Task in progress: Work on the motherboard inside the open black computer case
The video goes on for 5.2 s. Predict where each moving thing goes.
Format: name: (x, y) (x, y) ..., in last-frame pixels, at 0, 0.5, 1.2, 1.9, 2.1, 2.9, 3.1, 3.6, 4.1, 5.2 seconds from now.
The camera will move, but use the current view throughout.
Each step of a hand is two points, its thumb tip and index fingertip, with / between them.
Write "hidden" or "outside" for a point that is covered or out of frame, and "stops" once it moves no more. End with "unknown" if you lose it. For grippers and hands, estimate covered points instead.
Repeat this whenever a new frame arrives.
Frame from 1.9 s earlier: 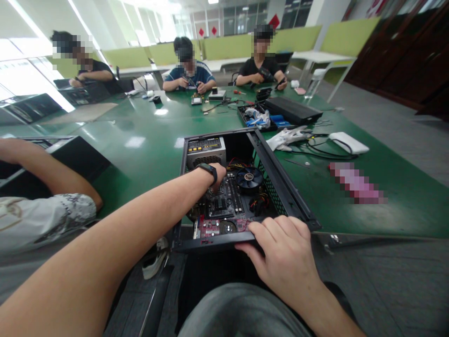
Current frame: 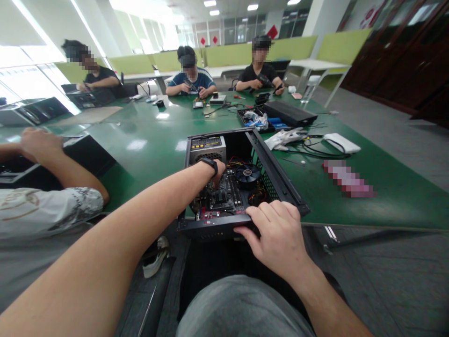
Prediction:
open black computer case: (235, 185) (236, 185) (235, 185) (235, 185) (235, 185) (236, 185) (234, 173) (222, 133) (223, 139) (237, 188)
left hand: (214, 190)/(217, 180) (215, 190)/(217, 180) (215, 190)/(217, 180) (215, 190)/(218, 180) (215, 190)/(218, 180) (224, 183)/(220, 173) (222, 161)/(214, 157) (203, 131)/(197, 130) (203, 132)/(198, 129) (215, 192)/(218, 181)
right hand: (241, 225)/(248, 217) (243, 227)/(247, 204) (281, 218)/(312, 169) (269, 224)/(272, 190) (246, 234)/(249, 210) (240, 223)/(246, 211) (236, 196)/(244, 187) (223, 134)/(227, 127) (220, 146)/(228, 140) (244, 229)/(249, 224)

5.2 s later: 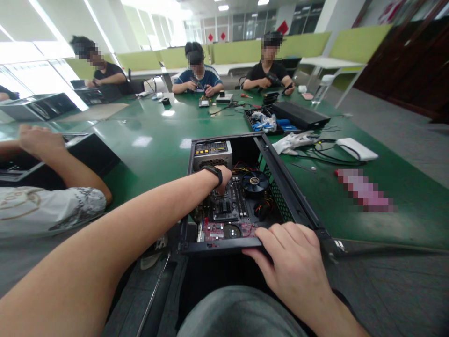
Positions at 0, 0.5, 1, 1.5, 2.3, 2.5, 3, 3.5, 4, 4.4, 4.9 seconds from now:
open black computer case: (242, 195) (241, 195) (241, 194) (241, 194) (241, 194) (241, 192) (231, 153) (228, 131) (230, 147) (239, 181) (243, 194)
left hand: (220, 198)/(223, 186) (218, 199)/(222, 186) (218, 198)/(222, 187) (218, 198)/(223, 188) (222, 195)/(223, 186) (228, 188)/(226, 178) (218, 137)/(215, 133) (211, 138)/(208, 134) (214, 135)/(211, 129) (229, 178)/(228, 170) (220, 195)/(224, 185)
right hand: (251, 247)/(257, 240) (250, 246)/(256, 238) (250, 245)/(256, 237) (250, 245)/(256, 237) (248, 247)/(256, 237) (247, 240)/(257, 234) (230, 162)/(240, 155) (228, 133)/(232, 126) (225, 160)/(235, 154) (241, 213)/(251, 209) (250, 243)/(258, 239)

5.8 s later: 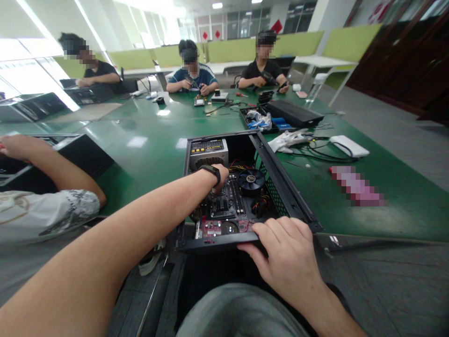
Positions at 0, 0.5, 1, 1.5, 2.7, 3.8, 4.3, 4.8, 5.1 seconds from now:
open black computer case: (238, 193) (238, 192) (237, 192) (237, 191) (234, 178) (222, 131) (231, 175) (239, 196) (238, 196)
left hand: (215, 197)/(220, 183) (215, 196)/(221, 183) (216, 196)/(221, 183) (215, 196)/(220, 183) (227, 166)/(225, 159) (201, 138)/(200, 134) (217, 167)/(215, 163) (220, 194)/(220, 184) (216, 198)/(219, 188)
right hand: (245, 241)/(254, 234) (245, 241)/(254, 234) (246, 241)/(254, 235) (246, 241)/(254, 234) (239, 208)/(249, 203) (221, 141)/(227, 133) (234, 204)/(244, 198) (249, 250)/(255, 243) (248, 249)/(255, 241)

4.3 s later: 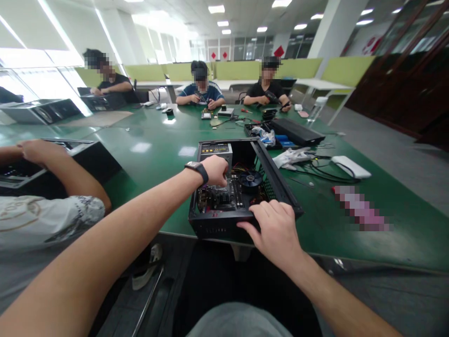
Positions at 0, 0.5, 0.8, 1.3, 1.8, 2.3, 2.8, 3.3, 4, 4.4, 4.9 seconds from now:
open black computer case: (239, 191) (247, 213) (246, 213) (246, 213) (245, 214) (244, 213) (244, 214) (244, 214) (245, 212) (238, 181) (229, 144)
left hand: (225, 182)/(223, 177) (225, 208)/(225, 198) (221, 212)/(225, 202) (222, 216)/(226, 202) (219, 214)/(226, 200) (219, 214)/(225, 202) (223, 215)/(227, 202) (219, 212)/(225, 199) (234, 209)/(230, 196) (230, 166)/(227, 160) (220, 156)/(215, 151)
right hand: (242, 221)/(251, 215) (257, 271)/(263, 263) (256, 269)/(263, 262) (256, 270)/(263, 263) (255, 270)/(262, 262) (255, 270)/(262, 263) (255, 270)/(262, 262) (255, 269)/(262, 261) (254, 267)/(263, 261) (240, 200)/(250, 193) (233, 148)/(237, 142)

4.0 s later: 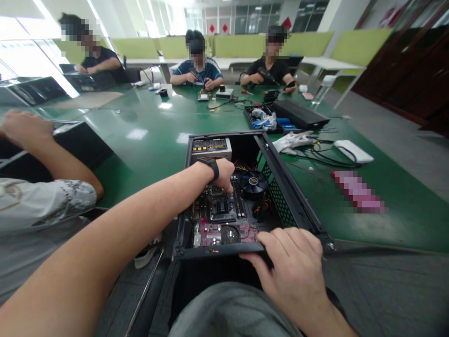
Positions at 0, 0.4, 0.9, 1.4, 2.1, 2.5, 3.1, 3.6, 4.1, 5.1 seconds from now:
open black computer case: (241, 195) (234, 163) (227, 125) (230, 131) (243, 192) (243, 198) (243, 197) (242, 198) (242, 197) (231, 139)
left hand: (231, 192)/(226, 180) (226, 146)/(223, 141) (215, 136)/(210, 130) (208, 132)/(203, 127) (224, 188)/(226, 177) (218, 197)/(222, 186) (217, 199)/(223, 186) (218, 200)/(223, 187) (219, 197)/(223, 185) (217, 133)/(212, 128)
right hand: (248, 248)/(258, 242) (237, 183)/(247, 176) (231, 130)/(235, 122) (228, 142)/(237, 137) (251, 243)/(257, 237) (254, 253)/(260, 247) (253, 253)/(259, 246) (254, 253)/(260, 246) (253, 254)/(259, 246) (231, 150)/(243, 143)

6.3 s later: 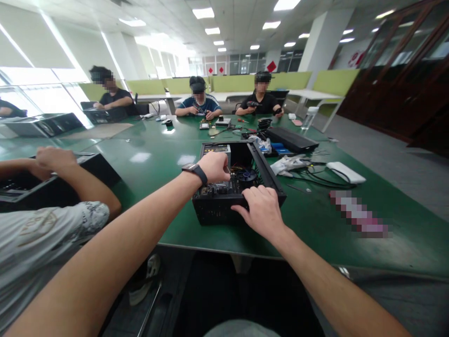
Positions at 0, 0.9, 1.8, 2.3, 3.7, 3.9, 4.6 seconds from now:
open black computer case: (236, 183) (247, 220) (246, 219) (246, 218) (242, 221) stops
left hand: (228, 175)/(225, 170) (220, 219)/(223, 207) stops
right hand: (235, 205)/(245, 200) (256, 274)/(264, 268) (256, 274)/(264, 267) (256, 273)/(265, 269) (254, 275)/(264, 268) stops

